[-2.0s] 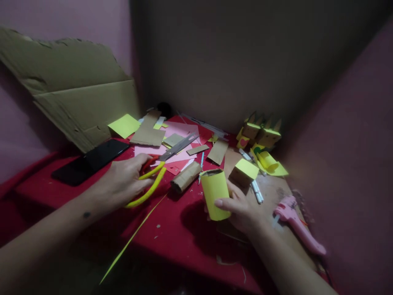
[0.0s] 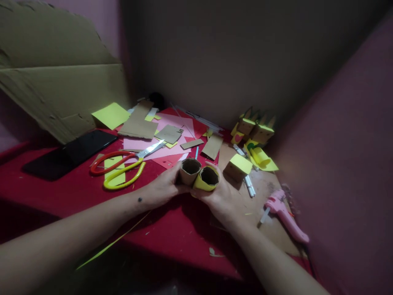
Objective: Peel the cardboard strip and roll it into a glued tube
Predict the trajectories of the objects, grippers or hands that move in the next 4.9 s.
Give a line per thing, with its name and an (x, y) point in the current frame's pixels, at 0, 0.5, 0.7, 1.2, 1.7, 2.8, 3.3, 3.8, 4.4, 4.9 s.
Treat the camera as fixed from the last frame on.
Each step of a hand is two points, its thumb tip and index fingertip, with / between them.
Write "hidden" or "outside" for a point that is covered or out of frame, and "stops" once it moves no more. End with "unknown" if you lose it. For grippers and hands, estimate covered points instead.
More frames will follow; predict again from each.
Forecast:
yellow paper-covered tube: (206, 179) (206, 180) (207, 181) (206, 182) (207, 181) (205, 182) (204, 184) (219, 182) (226, 187) (225, 183)
thin yellow paper strip: (114, 242) (114, 242) (114, 242) (134, 234) hidden hidden hidden hidden hidden hidden
left hand: (197, 188)/(198, 168) (198, 191)/(197, 172) (190, 190)/(195, 171) (168, 198)/(167, 181) (127, 199)/(128, 195) (192, 187)/(191, 163) (191, 189)/(190, 170) (186, 182)/(184, 157) (218, 195)/(228, 185) (212, 179)/(219, 179)
right hand: (190, 190)/(203, 163) (190, 191)/(202, 167) (192, 193)/(203, 164) (196, 194)/(199, 174) (200, 195)/(201, 175) (193, 196)/(199, 175) (189, 201)/(200, 178) (217, 175)/(223, 160) (231, 163)/(224, 169) (236, 167)/(222, 163)

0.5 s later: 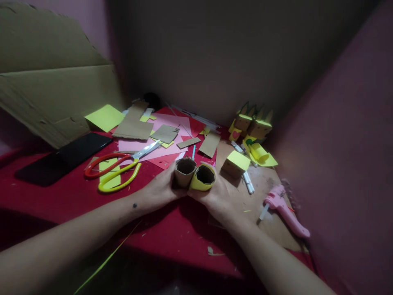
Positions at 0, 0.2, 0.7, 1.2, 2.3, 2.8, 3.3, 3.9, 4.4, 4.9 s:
yellow paper-covered tube: (203, 179) (203, 179) (203, 180) (203, 180) (202, 181) (200, 183) (215, 181) (222, 185) (220, 181) (216, 181)
thin yellow paper strip: (109, 257) (109, 257) (128, 237) hidden hidden hidden hidden hidden hidden hidden
left hand: (194, 190)/(193, 171) (187, 189)/(192, 171) (164, 198)/(164, 182) (122, 202)/(124, 197) (188, 186)/(187, 163) (188, 188)/(186, 169) (182, 182)/(180, 157) (213, 194)/(222, 183) (206, 177)/(213, 178) (206, 178)/(211, 171)
right hand: (186, 190)/(198, 166) (189, 193)/(199, 162) (192, 193)/(195, 173) (196, 194)/(197, 174) (189, 195)/(195, 174) (185, 201)/(196, 177) (212, 174)/(219, 157) (226, 160)/(219, 167) (231, 164)/(217, 161) (226, 164)/(212, 165)

